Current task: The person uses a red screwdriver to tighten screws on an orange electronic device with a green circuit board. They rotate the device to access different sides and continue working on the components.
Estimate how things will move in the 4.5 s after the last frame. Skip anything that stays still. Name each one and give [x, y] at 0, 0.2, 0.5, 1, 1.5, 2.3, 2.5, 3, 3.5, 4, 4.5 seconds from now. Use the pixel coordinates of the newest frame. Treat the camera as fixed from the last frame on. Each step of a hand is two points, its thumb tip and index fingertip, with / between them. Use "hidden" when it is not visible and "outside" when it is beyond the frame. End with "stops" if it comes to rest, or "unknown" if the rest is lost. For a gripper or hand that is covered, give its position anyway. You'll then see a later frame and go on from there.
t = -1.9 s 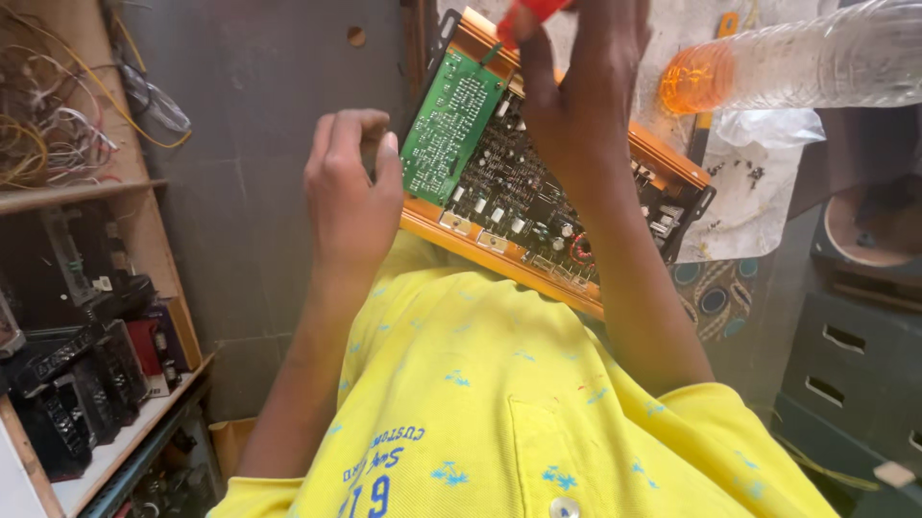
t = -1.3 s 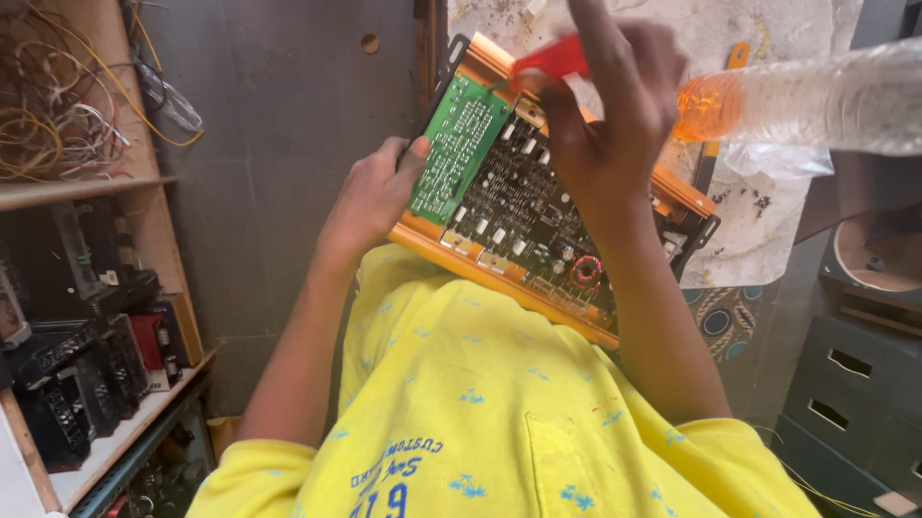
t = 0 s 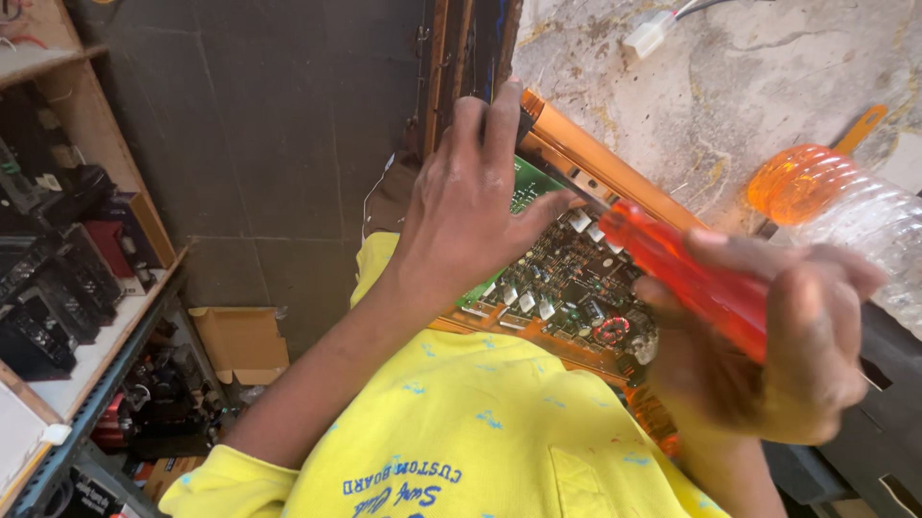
orange amplifier with exposed circuit boards: [565, 259] [566, 267] [567, 268] [586, 255] [598, 248] [600, 255] [601, 257] [603, 258] [601, 257] [595, 262] [591, 262]
red-handled screwdriver: [655, 248] [661, 245] [664, 255] [664, 222] [736, 127] [763, 136] [765, 141] [778, 150] [788, 138] [798, 127] [854, 134]
left hand: [579, 201]/[509, 75] [579, 225]/[507, 77] [538, 256]/[481, 111] [518, 243]/[466, 136] [563, 223]/[503, 117] [565, 247]/[475, 95] [568, 245]/[486, 95] [569, 230]/[495, 89] [537, 290]/[502, 140] [534, 306]/[502, 143] [477, 315]/[430, 194]
right hand: [629, 271]/[801, 292] [644, 272]/[832, 263] [640, 271]/[847, 256] [758, 291]/[730, 243] [724, 144]/[772, 146] [731, 157]/[773, 138] [725, 142]/[766, 129] [746, 178]/[781, 165] [734, 171]/[768, 161] [763, 172]/[795, 164] [762, 155]/[791, 148]

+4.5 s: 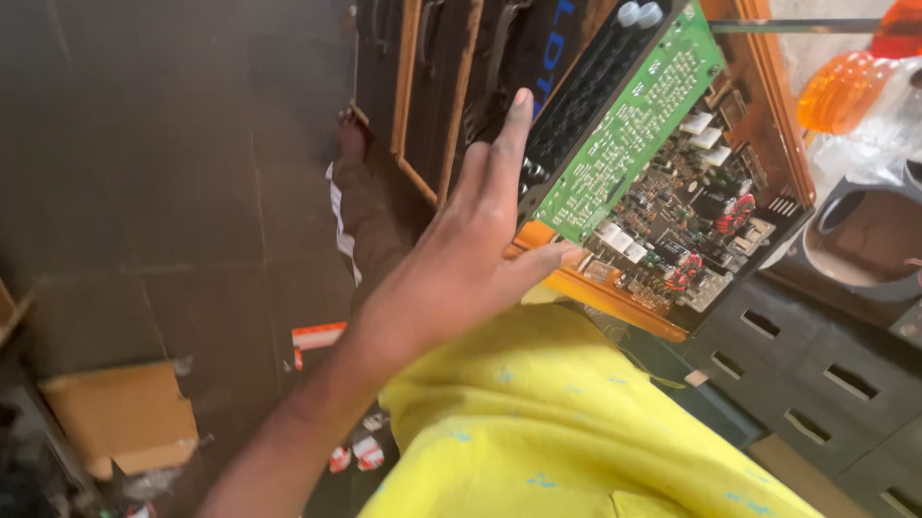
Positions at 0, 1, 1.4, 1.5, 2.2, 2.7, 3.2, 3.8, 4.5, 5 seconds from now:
orange amplifier with exposed circuit boards: [666, 184] [665, 190] [668, 184] [664, 189] [665, 211] stops
red-handled screwdriver: [890, 29] [853, 59] [756, 45] [800, 85] [714, 307] [712, 294] [722, 274] [710, 263] [757, 341] [723, 386]
small black screw: hidden hidden hidden hidden hidden hidden [769, 190] [749, 233] [725, 285] [642, 361]
left hand: [568, 253]/[509, 93] [575, 221]/[567, 135] [556, 186]/[557, 93] [558, 180]/[552, 83] [624, 177]/[633, 156] [762, 251]/[768, 243] [753, 219]/[776, 189] [747, 183]/[762, 175] [740, 278]/[721, 269] [643, 368]/[636, 349]
right hand: [800, 64]/[816, 60] [764, 81]/[773, 77] [734, 59]/[743, 53] [767, 108]/[775, 99] [713, 313]/[699, 314] [710, 287]/[721, 284] [719, 271]/[730, 265] [704, 266]/[716, 258] [746, 354]/[778, 341] [714, 403]/[746, 386]

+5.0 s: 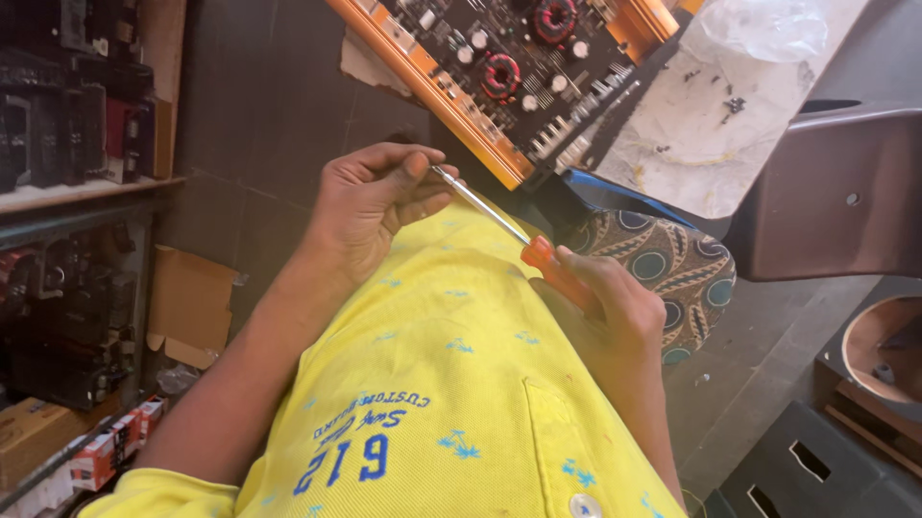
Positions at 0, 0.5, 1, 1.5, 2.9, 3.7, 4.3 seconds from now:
red-handled screwdriver: [540, 255] [396, 152] [359, 175] [424, 185] [434, 202] [448, 224] [444, 209]
small black screw: [434, 168] [310, 49] [351, 44] [436, 71] [426, 75] [442, 99] [428, 93]
left hand: [425, 165]/[436, 159] [298, 38]/[317, 37] [337, 24]/[369, 49] [436, 78]/[460, 106] [433, 68]/[449, 48] [411, 87]/[422, 87] [409, 88]/[413, 86]
right hand: [536, 289]/[564, 255] [385, 190]/[412, 155] [341, 208]/[385, 194] [417, 216]/[454, 262] [436, 236]/[456, 285] [455, 257]/[473, 300] [450, 234]/[470, 268]

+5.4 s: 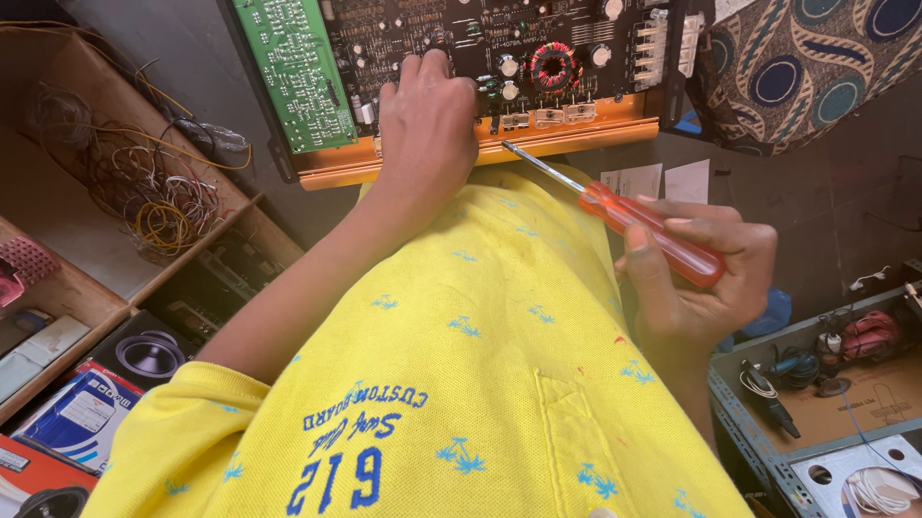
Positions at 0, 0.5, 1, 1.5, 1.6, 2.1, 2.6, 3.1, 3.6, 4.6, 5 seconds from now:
red-handled screwdriver: [611, 209] [570, 185] [560, 182] [537, 190] [532, 190] [503, 178] [566, 158] [671, 131] [677, 155] [641, 207] [631, 213]
small black screw: [506, 144] [481, 127] [478, 126] [479, 132] [477, 133] [456, 144] [477, 125] [521, 95] [549, 69] [526, 123] [517, 137]
left hand: [455, 124]/[464, 116] [465, 114]/[470, 113] [463, 116]/[471, 110] [468, 107]/[473, 102] [470, 105]/[475, 97] [486, 90]/[489, 82] [491, 81]/[507, 73] [490, 98]/[499, 105] [479, 95]/[491, 87] [479, 97]/[489, 94] [467, 89]/[476, 95]
right hand: [637, 227]/[680, 236] [589, 201]/[631, 204] [575, 202]/[608, 206] [537, 216]/[579, 219] [532, 210]/[570, 214] [496, 168]/[533, 191] [603, 150]/[643, 178] [745, 122]/[818, 151] [754, 168]/[795, 198] [708, 228]/[738, 259] [696, 233]/[727, 265]

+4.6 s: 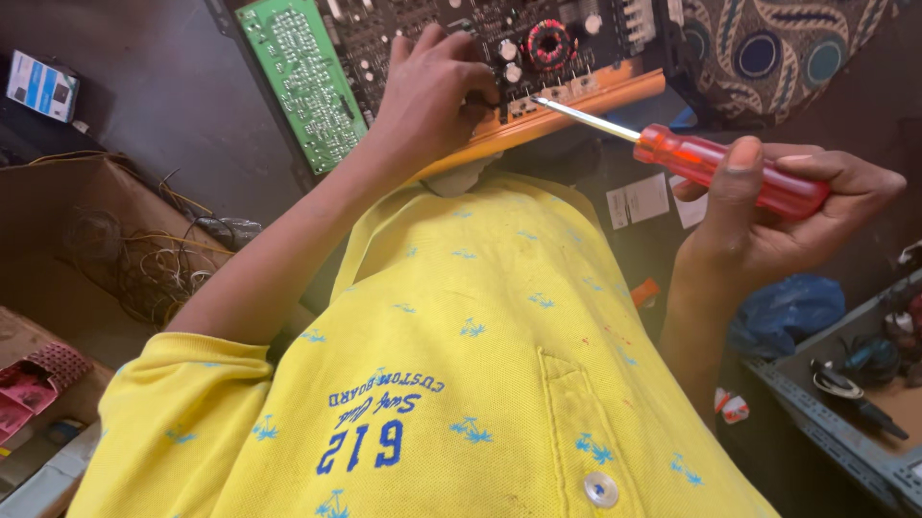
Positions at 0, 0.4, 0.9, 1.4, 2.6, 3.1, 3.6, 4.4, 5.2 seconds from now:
red-handled screwdriver: [671, 150] [662, 159] [677, 143] [676, 140] [662, 153] [654, 149] [650, 150] [646, 159] [588, 131]
small black screw: [534, 98] [528, 114] [538, 99] [536, 98] [524, 111] [518, 113] [515, 114] [515, 123] [491, 115]
left hand: [480, 108]/[489, 103] [467, 103]/[477, 107] [477, 114]/[487, 108] [487, 118]/[488, 116] [481, 106]/[483, 92] [461, 108]/[472, 97] [485, 108]/[481, 104] [472, 106]/[476, 102] [480, 111]/[493, 105]
right hand: [750, 146]/[791, 173] [738, 156]/[782, 183] [757, 139]/[801, 163] [751, 138]/[799, 157] [736, 141]/[779, 167] [728, 142]/[770, 162] [722, 138]/[764, 162] [720, 148]/[762, 170] [622, 113]/[673, 126]

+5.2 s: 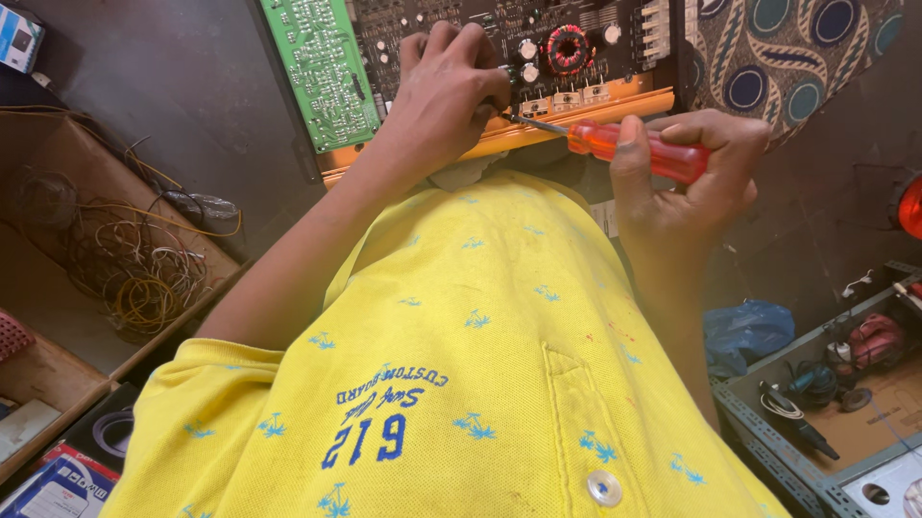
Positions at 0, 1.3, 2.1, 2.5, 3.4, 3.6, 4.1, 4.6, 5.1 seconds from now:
red-handled screwdriver: [599, 141] [537, 146] [528, 162] [595, 157] [680, 149] [685, 153] [679, 155] [656, 162] [597, 143]
small black screw: [504, 115] [478, 113] [486, 104] [497, 106] [556, 88] [559, 89] [553, 94] [537, 111] [504, 116]
left hand: [485, 111]/[499, 106] [488, 91]/[498, 85] [453, 120]/[444, 93] [487, 115]/[497, 98] [497, 122]/[508, 127] [502, 122]/[501, 118] [487, 104]/[478, 96] [484, 99]/[487, 99] [489, 101]/[502, 101]
right hand: [635, 126]/[682, 144] [539, 159]/[565, 132] [528, 186]/[547, 188] [608, 167]/[679, 165] [710, 153]/[807, 167] [714, 156]/[810, 175] [708, 159]/[797, 180] [684, 161]/[771, 172] [604, 145]/[676, 136]

